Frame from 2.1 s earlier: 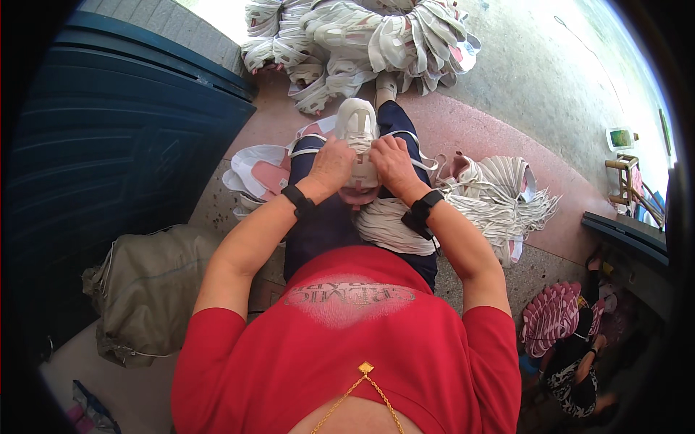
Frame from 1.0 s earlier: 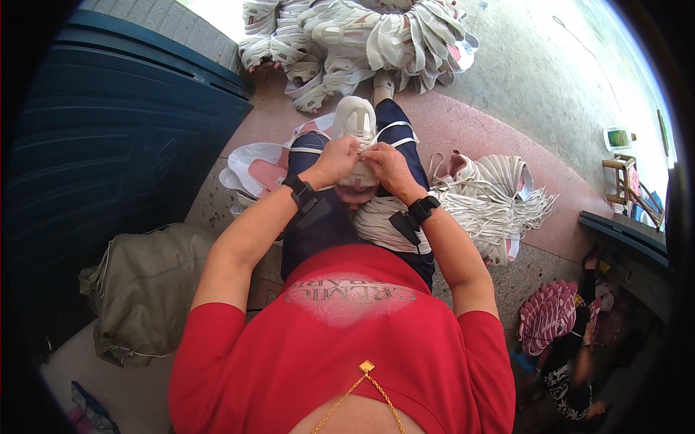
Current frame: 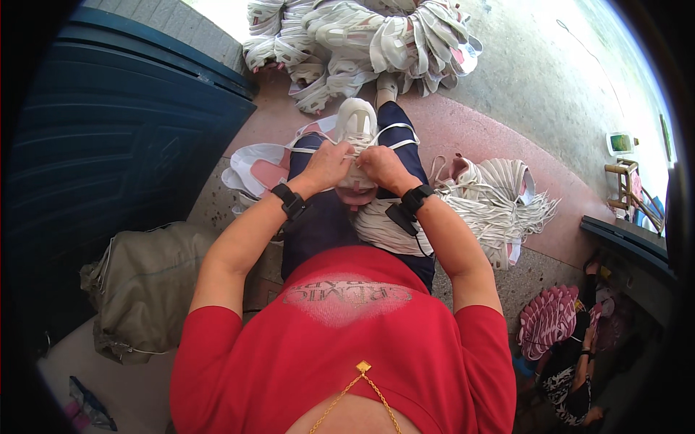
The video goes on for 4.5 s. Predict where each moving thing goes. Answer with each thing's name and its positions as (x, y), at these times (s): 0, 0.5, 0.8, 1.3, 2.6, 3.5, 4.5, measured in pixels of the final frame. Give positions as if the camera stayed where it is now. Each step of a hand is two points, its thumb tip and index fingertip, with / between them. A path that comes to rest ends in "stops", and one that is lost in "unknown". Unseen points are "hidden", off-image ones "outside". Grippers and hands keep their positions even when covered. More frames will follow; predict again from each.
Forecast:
white shoelace: (361, 145) (368, 143) (377, 147) (358, 149) (348, 151) (367, 148) (348, 151)
left hand: (349, 161)/(349, 153) (366, 163)/(364, 156) (367, 162)/(364, 156) (351, 179)/(354, 173) (306, 164)/(306, 159) (359, 168)/(358, 164) (329, 138)/(329, 133)
right hand: (364, 167)/(359, 164) (372, 154)/(369, 151) (386, 147)/(381, 144) (370, 164)/(369, 163) (374, 147)/(369, 144) (401, 123)/(402, 121) (371, 164)/(376, 158)

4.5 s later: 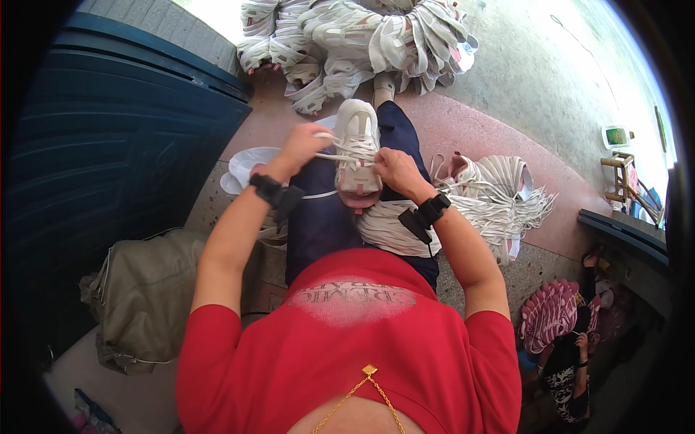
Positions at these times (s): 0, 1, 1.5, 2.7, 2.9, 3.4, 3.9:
white shoelace: (351, 155) (370, 163) (357, 160) (362, 150) (362, 152) (369, 151) (378, 149)
left hand: (332, 143)/(331, 137) (345, 151)/(347, 145) (182, 103)/(189, 102) (342, 166)/(341, 165) (343, 167)/(339, 163) (364, 145)/(362, 134) (393, 137)/(388, 113)
right hand: (375, 168)/(380, 162) (583, 211)/(585, 205) (545, 184)/(538, 179) (382, 167)/(383, 161) (382, 167)/(387, 165) (384, 173)/(385, 170) (378, 173)/(377, 166)

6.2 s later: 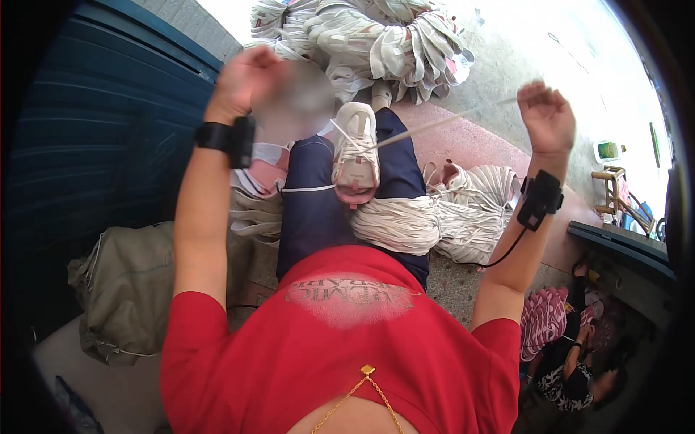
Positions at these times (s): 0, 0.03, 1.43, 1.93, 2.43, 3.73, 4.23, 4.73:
left hand: (266, 51)/(272, 59) (250, 57)/(255, 63) (329, 160)/(325, 162) (336, 162)/(330, 165) (338, 166)/(334, 165) (342, 166)/(341, 156) (356, 146)/(352, 142) (346, 148)/(350, 137)
right hand: (554, 85)/(547, 79) (540, 90)/(531, 85) (374, 166)/(379, 167) (372, 168)/(378, 168) (371, 169)/(378, 169) (376, 163)/(378, 161) (373, 168)/(371, 163) (476, 101)/(467, 98)

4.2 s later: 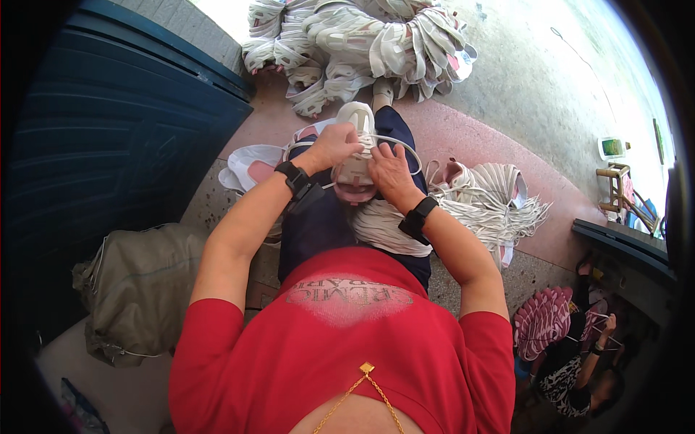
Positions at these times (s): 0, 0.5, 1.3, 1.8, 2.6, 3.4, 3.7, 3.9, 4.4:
white shoelace: (366, 142) (367, 154) (349, 152) (384, 134) (355, 157) stops
left hand: (358, 148)/(353, 144) (348, 149)/(352, 137) (331, 147)/(335, 137) (373, 160)/(379, 159) (327, 167)/(325, 165) (338, 171)/(333, 170) (343, 175)/(340, 171) (349, 170)/(347, 167) (279, 123)/(276, 123)
right hand: (375, 171)/(373, 165) (483, 107)/(473, 103) (342, 179)/(344, 180) (448, 76)/(434, 74) (381, 169)/(384, 171) (374, 176)/(378, 172) (371, 178)/(372, 175) (372, 171)/(370, 168) (448, 121)/(448, 123)

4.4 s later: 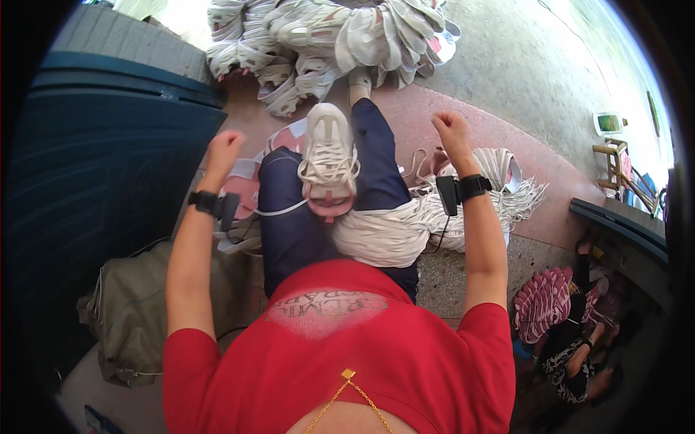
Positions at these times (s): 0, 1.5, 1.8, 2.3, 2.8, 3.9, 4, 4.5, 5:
white shoe upper with pink lining: (243, 184) (227, 200) (231, 201) (233, 192) (232, 186) (183, 183) (211, 181) (226, 204) (226, 204)
white and pink shoe upper: hidden hidden hidden hidden hidden (296, 183) (305, 179) (321, 171) (321, 162)
white shoelace: hidden (553, 88) (555, 68) (615, 165) (364, 249) hidden hidden (390, 217) (382, 208)
left hand: (243, 141)/(241, 140) (177, 223)/(171, 207) (184, 235)/(178, 215) (187, 232)/(182, 211) (187, 223)/(185, 205) (231, 222)/(229, 202) (272, 242)/(271, 218) (311, 232)/(314, 223) (314, 223)/(319, 216)

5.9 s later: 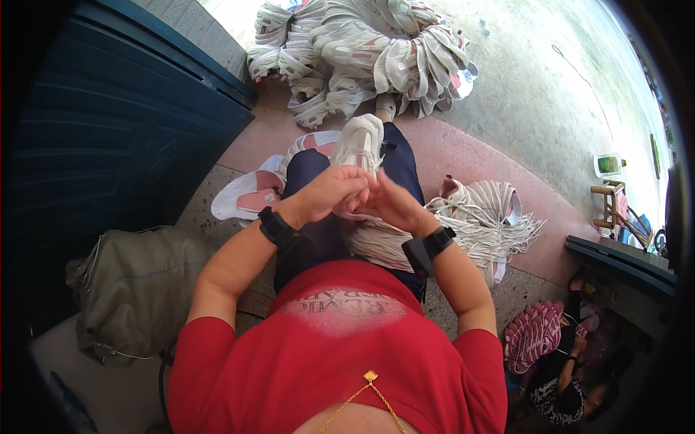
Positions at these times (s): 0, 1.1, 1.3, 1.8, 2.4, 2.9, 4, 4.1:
white and pink shoe upper: (357, 155) (355, 166) (357, 166) (355, 165) (356, 165) (355, 171) stops
white shoelace: (369, 184) (397, 163) (399, 161) (401, 160) (395, 153) (357, 160) stops
left hand: (364, 181)/(373, 185) (336, 185)/(328, 189) (342, 172)/(339, 166) (350, 159)/(356, 144) (349, 156)/(357, 138) (242, 139)/(240, 139) (255, 124)/(257, 122) (296, 121)/(298, 121)
right hand: (376, 172)/(359, 187) (368, 194)/(379, 196) (375, 167)/(378, 167) (363, 159)/(366, 159) (353, 158)/(356, 155) (447, 171)/(445, 168) (468, 123)/(459, 120) (418, 122)/(410, 118)

